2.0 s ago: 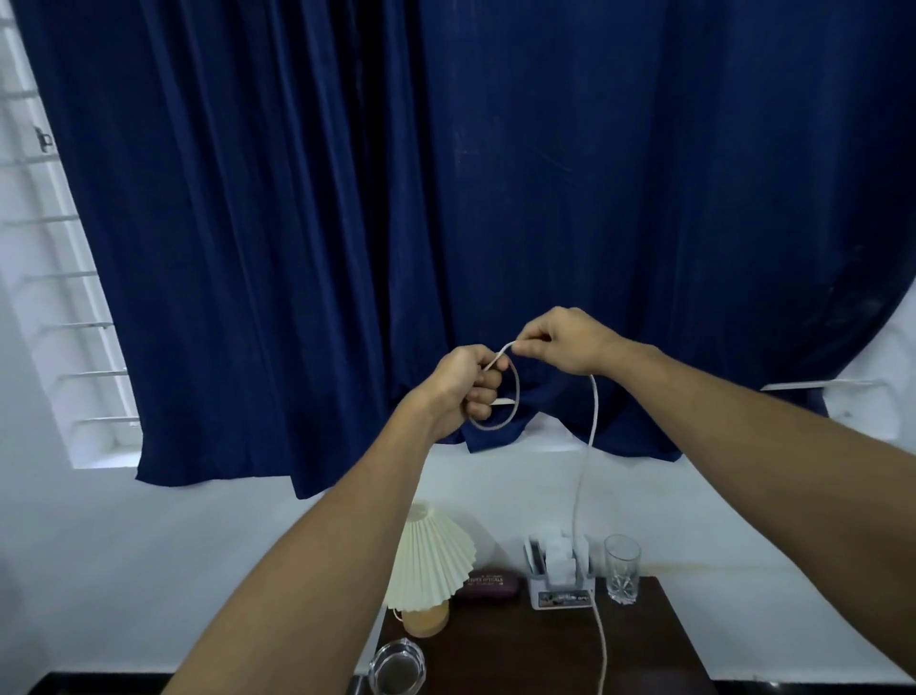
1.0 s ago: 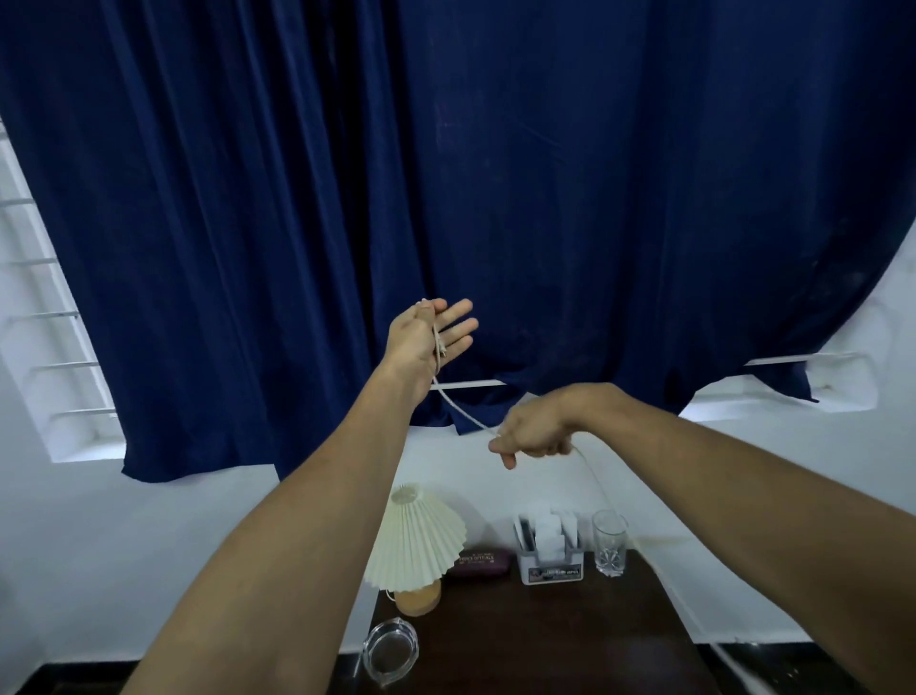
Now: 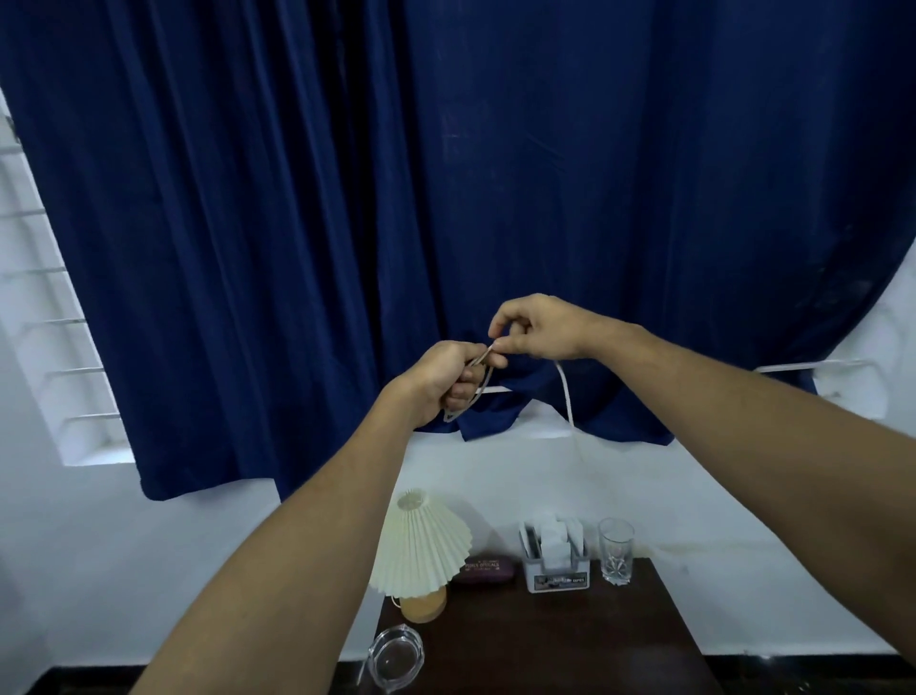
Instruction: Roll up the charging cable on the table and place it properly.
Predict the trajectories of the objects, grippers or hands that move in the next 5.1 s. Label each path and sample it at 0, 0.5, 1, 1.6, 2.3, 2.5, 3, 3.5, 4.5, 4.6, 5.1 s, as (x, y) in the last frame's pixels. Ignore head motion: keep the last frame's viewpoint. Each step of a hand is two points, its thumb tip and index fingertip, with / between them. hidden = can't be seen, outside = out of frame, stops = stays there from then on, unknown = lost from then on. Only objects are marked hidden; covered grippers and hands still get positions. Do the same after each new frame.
white charging cable: (471, 381) (478, 367) (471, 347) (451, 367) (484, 383) (490, 382) (481, 370) (476, 368) (473, 374) (473, 378) (463, 381)
left hand: (476, 352)/(501, 368) (476, 327)/(482, 343) (460, 289)/(478, 297) (449, 315)/(468, 326) (479, 364)/(501, 384) (479, 357)/(487, 373) (470, 324)/(466, 353) (469, 323)/(468, 345) (466, 320)/(466, 359) (467, 322)/(463, 361) (462, 327)/(460, 358)
right hand: (492, 346)/(493, 340) (510, 333)/(505, 347) (503, 403)/(508, 426) (472, 444)/(501, 464) (507, 336)/(505, 342) (505, 333)/(495, 335) (489, 348)/(482, 351) (498, 319)/(478, 353) (485, 377)/(488, 326) (483, 376)/(487, 327) (473, 381)/(494, 368)

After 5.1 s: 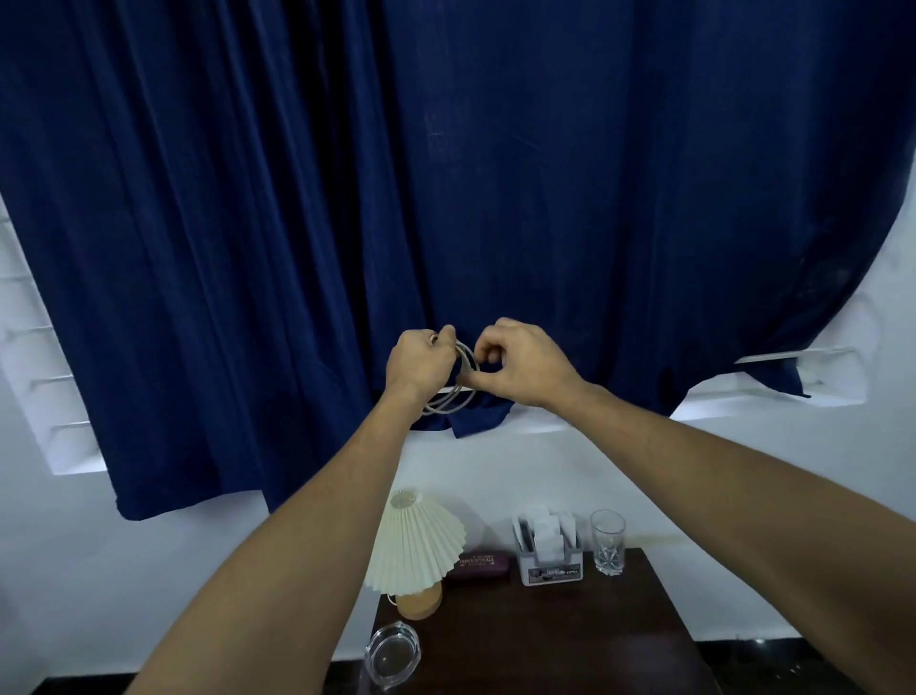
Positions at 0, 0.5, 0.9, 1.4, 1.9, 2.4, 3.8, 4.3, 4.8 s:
white charging cable: (449, 378) (457, 376) (447, 373) (473, 391) (469, 375) (468, 379) (481, 439) (509, 571) (493, 600)
left hand: (448, 325)/(446, 356) (454, 324)/(450, 356) (447, 325)/(442, 362) (505, 348)/(489, 371) (488, 334)/(480, 331) (486, 337)/(493, 338) (477, 399)/(476, 412) (497, 564)/(492, 562) (478, 589)/(476, 591)
right hand: (459, 378)/(480, 365) (465, 365)/(484, 376) (473, 352)/(479, 358) (498, 349)/(490, 354) (498, 336)/(473, 372) (498, 362)/(479, 381) (506, 413)/(505, 419) (524, 547)/(524, 551) (507, 581)/(511, 584)

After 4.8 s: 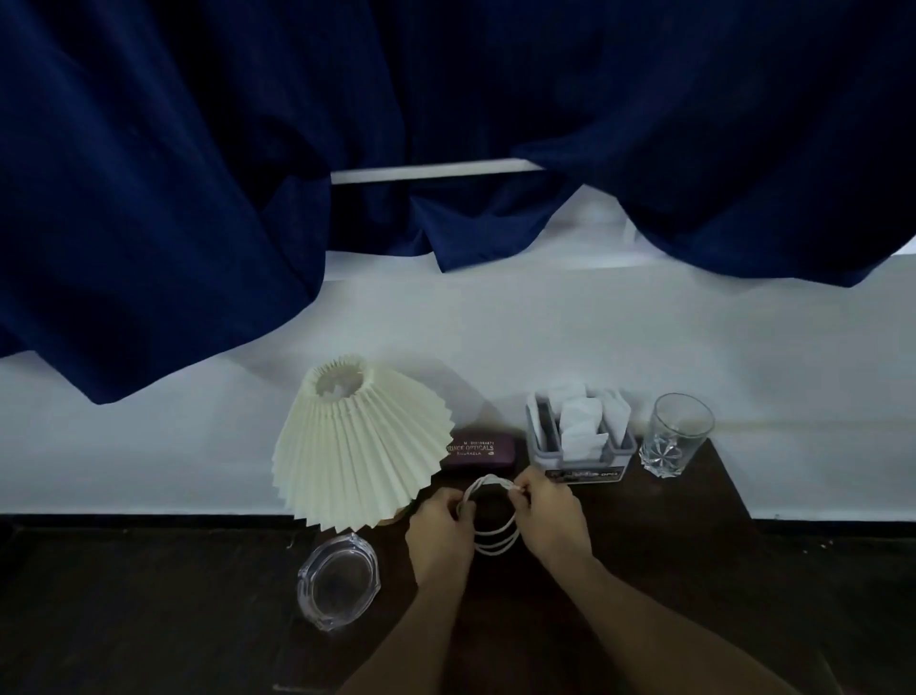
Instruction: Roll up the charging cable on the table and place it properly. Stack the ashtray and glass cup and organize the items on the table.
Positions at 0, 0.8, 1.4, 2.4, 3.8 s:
white charging cable: (491, 516) (483, 507) (489, 503) (484, 493) (480, 493)
left hand: (469, 498)/(466, 498) (465, 507)/(448, 504) (451, 493)/(463, 478) (457, 486)/(447, 486) (255, 620)/(272, 605)
right hand: (514, 488)/(520, 489) (506, 488)/(518, 495) (509, 514)/(506, 531) (509, 500)/(506, 518) (369, 619)/(365, 626)

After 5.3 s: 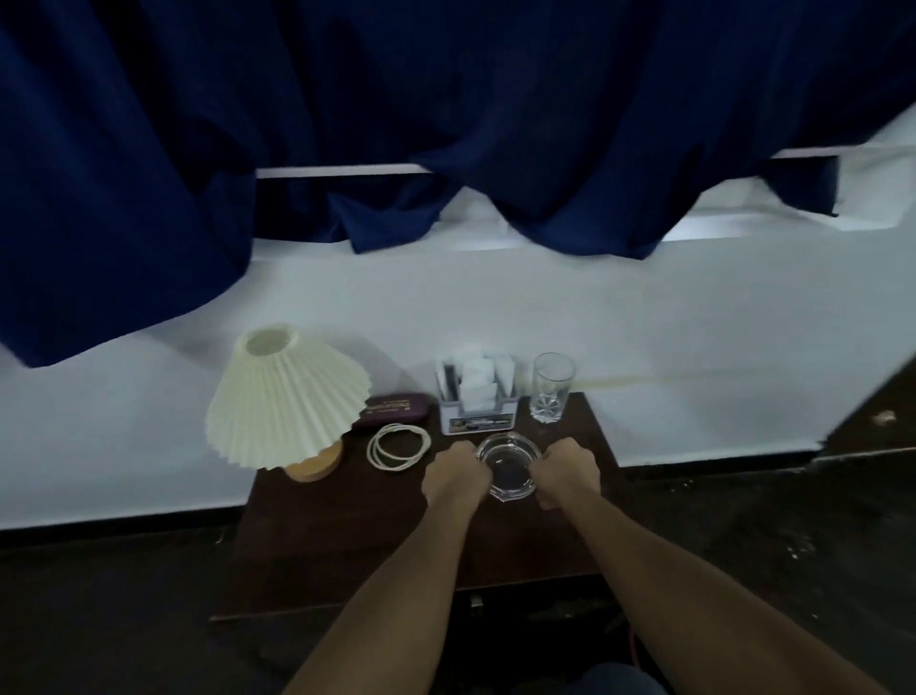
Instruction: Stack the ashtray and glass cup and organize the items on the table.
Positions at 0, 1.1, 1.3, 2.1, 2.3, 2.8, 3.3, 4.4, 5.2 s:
clear glass ashtray: (508, 466) (546, 450) (546, 452) (546, 452) (546, 452) (546, 452) (546, 452) (547, 451) (563, 421)
clear drinking glass: (550, 387) (550, 387) (550, 387) (556, 379) (559, 375) (555, 413) (554, 420) (553, 425) (566, 398)
left hand: (480, 462)/(477, 458) (529, 428)/(518, 430) (549, 385)/(543, 384) (561, 380)/(555, 363) (565, 373)/(551, 353) (558, 410)/(547, 388) (558, 422)/(541, 395) (526, 437)/(526, 454) (535, 418)/(542, 432)
right hand: (548, 471)/(542, 478) (571, 424)/(586, 436) (571, 396)/(587, 388) (554, 390)/(566, 367) (552, 382)/(571, 361) (544, 417)/(561, 396) (544, 426)/(559, 397) (580, 440)/(581, 454) (597, 420)/(583, 429)

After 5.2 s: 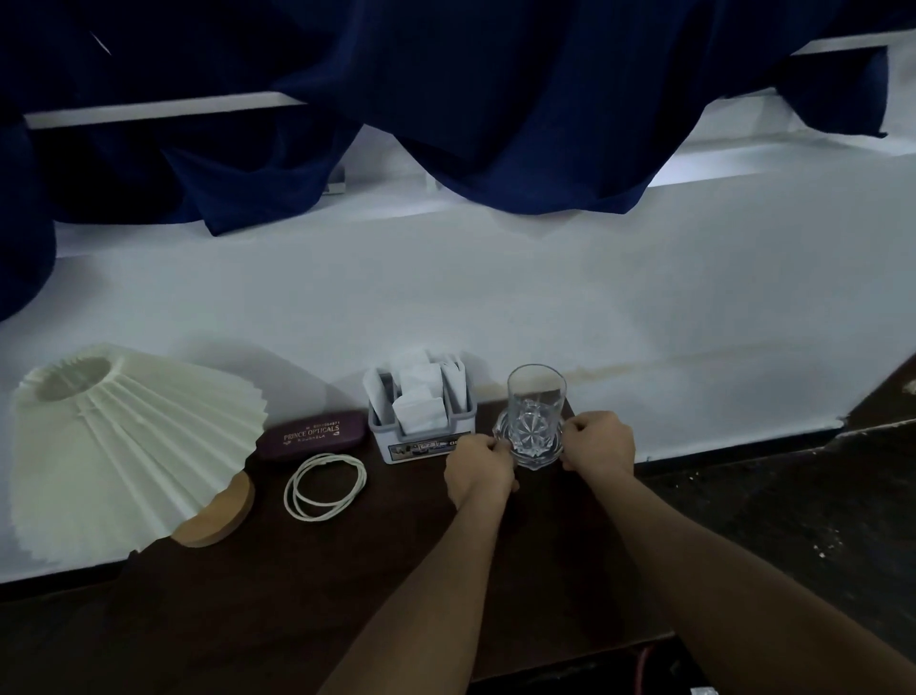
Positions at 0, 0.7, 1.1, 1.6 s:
clear drinking glass: (535, 410) (530, 392) stops
left hand: (498, 435)/(508, 453) (492, 437)/(498, 467) (368, 443)/(369, 457) (362, 415)/(379, 439)
right hand: (578, 431)/(561, 446) (578, 418)/(568, 442) (491, 421)/(487, 444) (477, 402)/(470, 430)

